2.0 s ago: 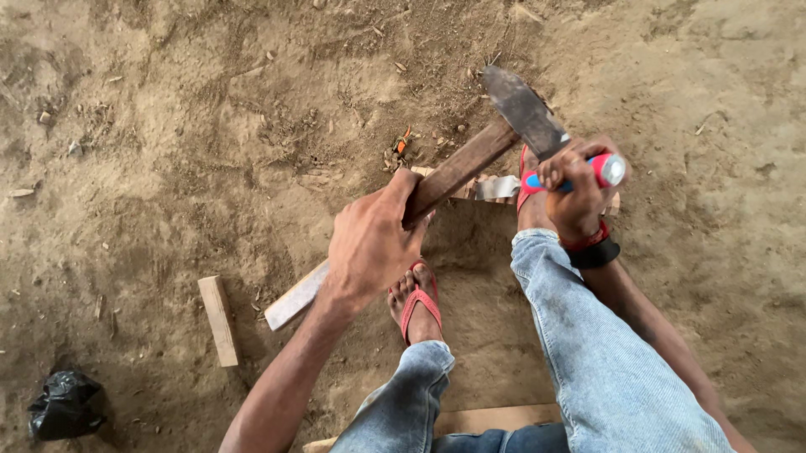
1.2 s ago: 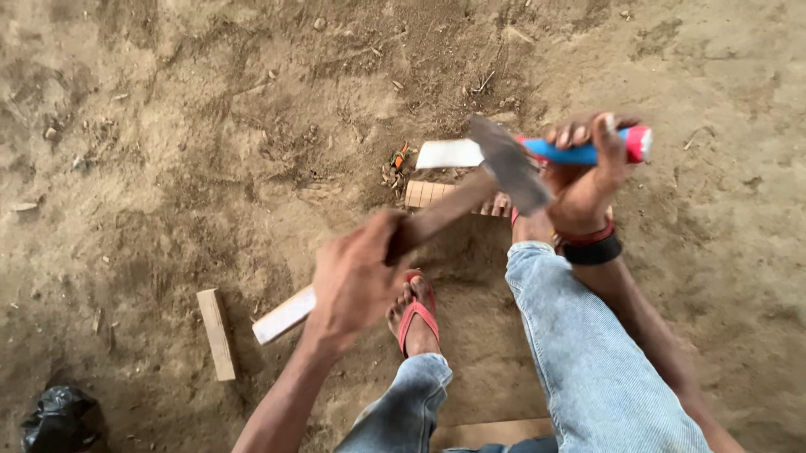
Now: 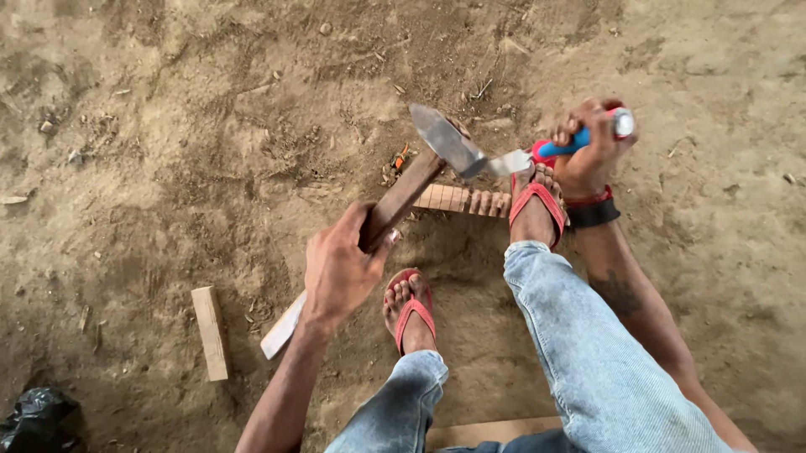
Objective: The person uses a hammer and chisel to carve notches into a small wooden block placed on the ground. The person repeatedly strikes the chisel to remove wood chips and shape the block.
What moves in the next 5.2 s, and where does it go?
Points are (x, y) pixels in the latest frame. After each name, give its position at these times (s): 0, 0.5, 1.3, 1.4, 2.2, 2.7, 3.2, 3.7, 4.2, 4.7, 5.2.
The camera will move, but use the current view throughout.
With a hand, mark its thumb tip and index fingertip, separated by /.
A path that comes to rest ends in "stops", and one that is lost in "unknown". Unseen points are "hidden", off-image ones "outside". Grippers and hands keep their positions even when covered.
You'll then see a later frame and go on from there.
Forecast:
wooden-handled hammer: (388, 213) (381, 203) (308, 258) (303, 262) (292, 269) (320, 262) (335, 262) (284, 254) (315, 253) (338, 247) (354, 256)
chisel with red and blue handle: (552, 148) (555, 139) (396, 161) (395, 164) (388, 197) (384, 196) (395, 195) (402, 196) (412, 194) (414, 183) (432, 187)
left hand: (389, 237)/(377, 218) (387, 226)/(375, 201) (336, 265)/(325, 262) (333, 269)/(322, 264) (326, 270)/(311, 270) (341, 263)/(342, 271) (343, 273)/(337, 271) (321, 262)/(317, 262) (341, 261)/(337, 262) (352, 257)/(337, 254) (357, 270)/(347, 259)
right hand: (594, 104)/(597, 111) (592, 97)/(599, 93) (343, 170)/(363, 158) (344, 174)/(364, 162) (351, 216)/(363, 204) (355, 215)/(351, 199) (363, 215)/(370, 199) (369, 217)/(381, 201) (378, 214)/(390, 200) (377, 205)/(389, 192) (396, 207)/(394, 192)

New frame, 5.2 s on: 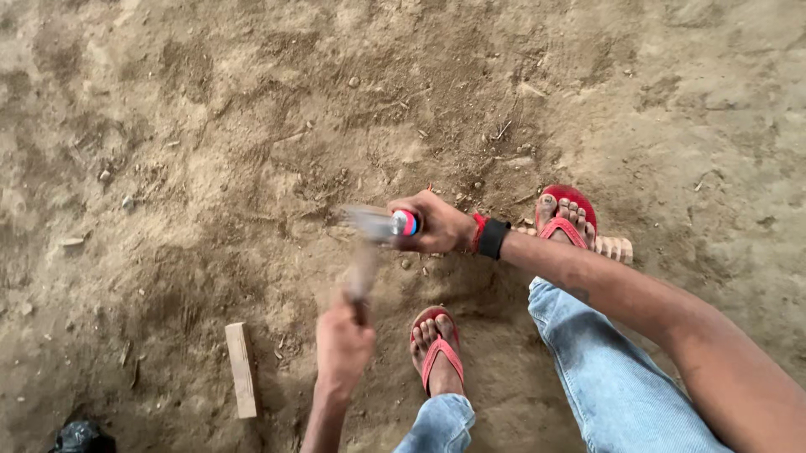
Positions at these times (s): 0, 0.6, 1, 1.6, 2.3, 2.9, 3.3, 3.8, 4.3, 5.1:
wooden-handled hammer: (356, 296) (355, 296) (352, 291) (342, 283) (307, 236) (341, 236) (336, 230) (294, 200) (370, 236) (338, 256)
chisel with red and blue handle: (429, 228) (504, 203) (446, 185) (419, 199) (411, 197) (417, 198) (424, 192) (433, 195) (452, 196) (499, 174)
left hand: (360, 310)/(349, 299) (360, 313)/(346, 297) (361, 301)/(350, 302) (360, 285)/(348, 283) (340, 246)/(333, 242) (348, 246)/(347, 234) (343, 239)/(339, 233) (332, 211)/(323, 216) (359, 242)/(357, 233) (349, 267)/(335, 258)
right hand: (394, 248)/(393, 233) (480, 217)/(487, 206) (401, 171)/(417, 168) (378, 205)/(385, 196) (370, 200)/(371, 189) (377, 199)/(383, 191) (384, 193)/(389, 180) (391, 195)/(403, 184) (415, 190)/(421, 179) (486, 149)/(497, 144)

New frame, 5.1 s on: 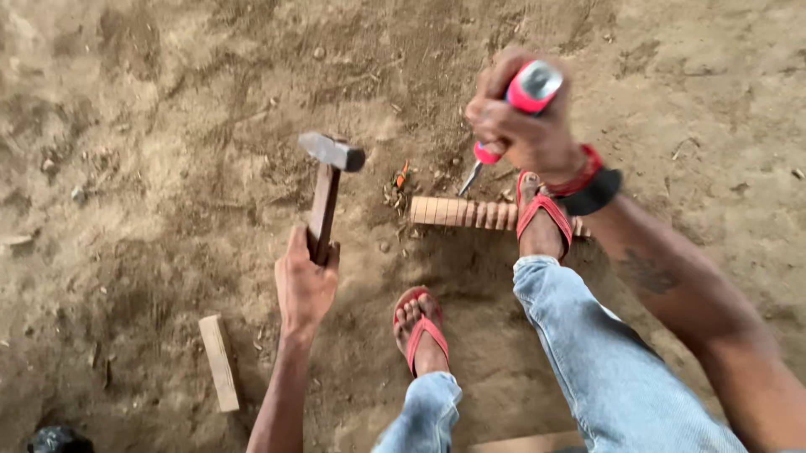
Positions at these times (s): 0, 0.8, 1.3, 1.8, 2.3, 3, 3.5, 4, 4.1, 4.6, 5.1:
wooden-handled hammer: (320, 234) (318, 263) (320, 267) (314, 273) (304, 273) (298, 271) (305, 259) (337, 258) (330, 257) (294, 241) (341, 262)
chisel with red and blue handle: (499, 133) (432, 156) (423, 154) (403, 170) (394, 185) (389, 200) (388, 194) (403, 195) (404, 194) (405, 193) (427, 195)
left hand: (333, 246)/(318, 237) (336, 265)/(320, 269) (340, 269)/(327, 271) (335, 274)/(324, 278) (329, 272)/(316, 271) (324, 271)/(311, 269) (330, 260)/(318, 261) (339, 265)/(327, 260) (337, 266)/(325, 264) (323, 249)/(311, 250) (343, 277)/(333, 269)
right hand: (484, 104)/(496, 99) (388, 141)/(407, 138) (375, 136)/(390, 132) (356, 171)/(368, 158) (355, 192)/(361, 182) (352, 218)/(359, 207) (349, 205)/(359, 195) (365, 207)/(358, 189) (368, 209)/(362, 189) (365, 208)/(378, 197) (388, 214)/(392, 196)

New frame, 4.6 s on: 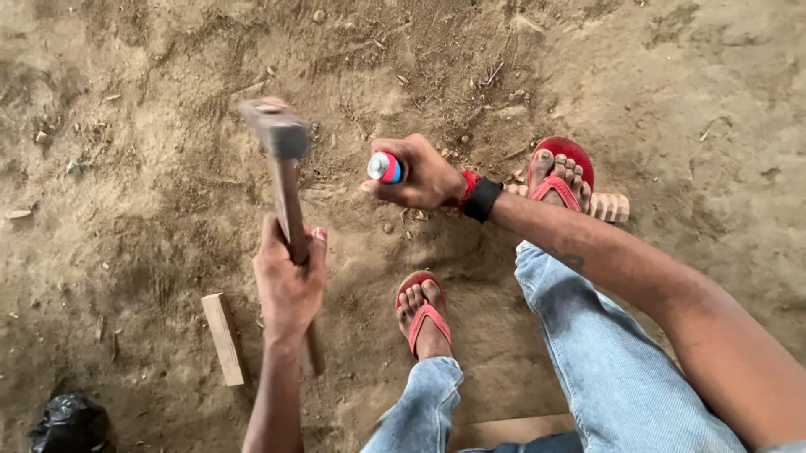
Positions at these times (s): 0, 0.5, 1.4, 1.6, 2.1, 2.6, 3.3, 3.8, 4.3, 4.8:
wooden-handled hammer: (291, 224) (341, 245) (327, 244) (320, 244) (305, 253) (284, 260) (266, 264) (318, 249) (307, 241) (306, 237)
chisel with red and blue handle: (408, 175) (432, 177) (485, 149) (453, 149) (418, 162) (397, 220) (372, 186) (384, 179) (396, 173) (427, 173)
left hand: (321, 232)/(309, 233) (343, 261)/(332, 252) (340, 257)/(322, 258) (334, 251)/(316, 254) (320, 260)/(307, 261) (309, 260)/(293, 262) (305, 255)/(301, 255) (320, 262)/(313, 253) (317, 246)/(307, 238) (325, 242)/(317, 239)
right hand: (365, 191)/(379, 178) (389, 197)/(394, 178) (449, 118)/(460, 125) (409, 133)/(425, 132) (369, 158)/(390, 153) (352, 258)/(359, 239) (340, 203)/(342, 189) (344, 197)/(347, 181) (355, 184)/(360, 169) (387, 180)/(407, 171)

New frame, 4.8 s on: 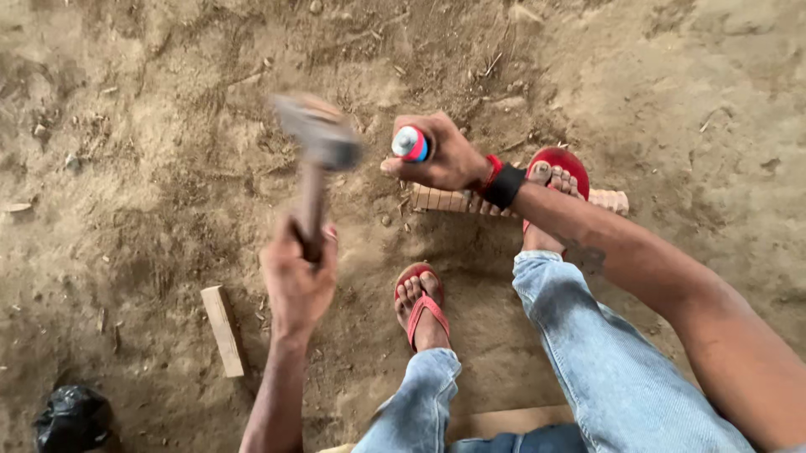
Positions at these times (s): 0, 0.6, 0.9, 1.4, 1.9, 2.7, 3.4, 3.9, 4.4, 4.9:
wooden-handled hammer: (309, 226) (321, 227) (327, 241) (311, 260) (287, 267) (331, 255) (334, 269) (297, 254) (334, 265) (354, 271)
chisel with red and blue handle: (429, 162) (487, 114) (431, 141) (401, 174) (401, 174) (385, 187) (407, 200) (407, 200) (415, 204) (457, 191)
left hand: (327, 231)/(319, 229) (332, 239)/(320, 237) (340, 253)/(327, 250) (331, 263)/(317, 265) (315, 266)/(302, 265) (338, 260)/(329, 258) (340, 279)/(331, 276) (332, 257)/(320, 263) (347, 268)/(337, 265) (362, 278)/(350, 266)
right hand: (390, 169)/(409, 160) (456, 109)/(465, 100) (376, 120)/(392, 112) (361, 195)/(358, 174) (360, 194)/(358, 175) (358, 207)/(336, 170) (375, 221)/(362, 196) (370, 226)/(372, 208) (377, 225)/(384, 213) (425, 211)/(425, 188)

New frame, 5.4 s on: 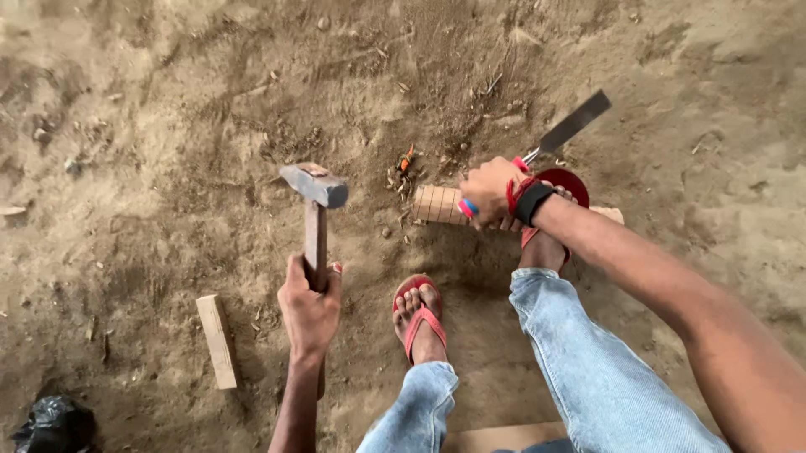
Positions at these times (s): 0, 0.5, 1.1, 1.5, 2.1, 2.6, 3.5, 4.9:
wooden-handled hammer: (316, 264) (312, 269) (305, 295) (305, 294) (268, 302) (331, 298) stops
chisel with red and blue handle: (521, 165) (507, 154) (401, 193) (386, 225) (377, 223) (382, 218) (420, 231) (436, 165)
left hand: (333, 268)/(318, 267) (332, 272)/(319, 272) (328, 282)/(313, 280) (327, 283)/(312, 280) (305, 288)/(294, 291) (332, 287)/(329, 293) (347, 302)/(337, 306) (347, 295)/(334, 299)
right hand: (481, 226)/(486, 200) (455, 203)/(461, 188) (355, 207)/(353, 186) (353, 264)/(354, 247) (346, 255)/(350, 233) (352, 251)/(351, 232) (389, 258)/(402, 241) (395, 149)/(406, 143)

